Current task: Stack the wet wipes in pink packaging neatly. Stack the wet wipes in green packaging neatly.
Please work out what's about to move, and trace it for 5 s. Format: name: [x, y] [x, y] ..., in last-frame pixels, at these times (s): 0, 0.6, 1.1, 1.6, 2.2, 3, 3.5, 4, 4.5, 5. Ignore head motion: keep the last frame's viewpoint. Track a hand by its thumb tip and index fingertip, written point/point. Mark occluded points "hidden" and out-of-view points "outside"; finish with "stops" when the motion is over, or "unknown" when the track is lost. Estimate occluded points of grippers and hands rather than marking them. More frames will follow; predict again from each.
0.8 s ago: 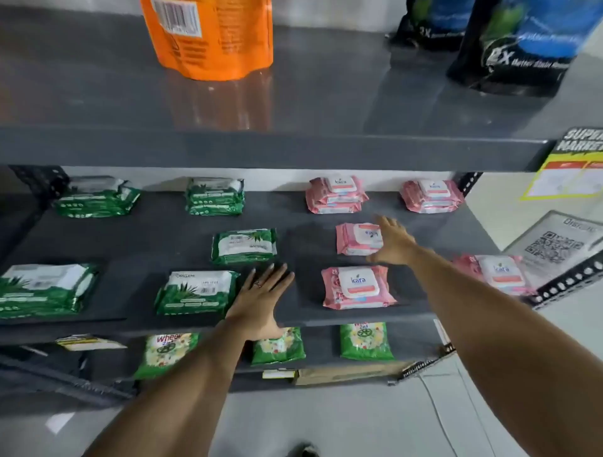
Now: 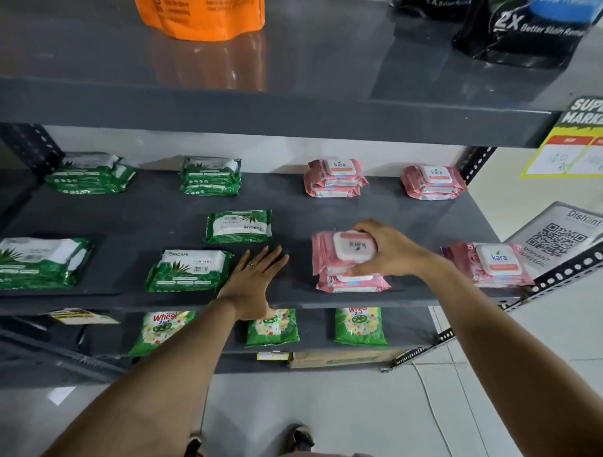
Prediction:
pink Kara wet wipes pack: [347, 251] [350, 257] [351, 264] [353, 268] [359, 266] [351, 257] [350, 257] [350, 258] [360, 258] [360, 258]
left hand: [276, 308]/[286, 252] [278, 307]/[286, 252] [278, 309]/[285, 252] [277, 309]/[285, 252] [278, 309]/[285, 251] [279, 309]/[285, 252] [280, 309]/[286, 251] [279, 310]/[284, 252] [278, 310]/[278, 254] [165, 319]/[141, 255]
right hand: [351, 275]/[351, 237] [354, 285]/[355, 239] [369, 278]/[352, 228] [348, 286]/[336, 251] [349, 263]/[362, 249] [364, 270]/[349, 235] [365, 271]/[349, 235] [366, 270]/[348, 237] [357, 244]/[336, 206] [239, 239]/[242, 199]

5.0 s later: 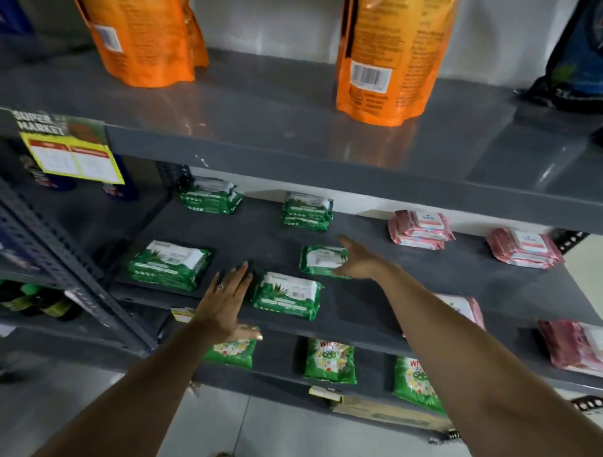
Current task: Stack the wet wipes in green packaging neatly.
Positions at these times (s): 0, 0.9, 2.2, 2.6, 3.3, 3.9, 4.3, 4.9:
green aloe wet wipes pack: [326, 261] [290, 282] [291, 286] [286, 283] [287, 284] [281, 285] stops
left hand: [264, 334]/[249, 272] [248, 324]/[245, 262] stops
right hand: [334, 274]/[338, 237] [286, 301]/[295, 260] [279, 287]/[291, 269] [278, 293]/[293, 270] [299, 301]/[295, 271] [292, 305]/[289, 274] [291, 304]/[287, 273] [312, 290]/[304, 256]

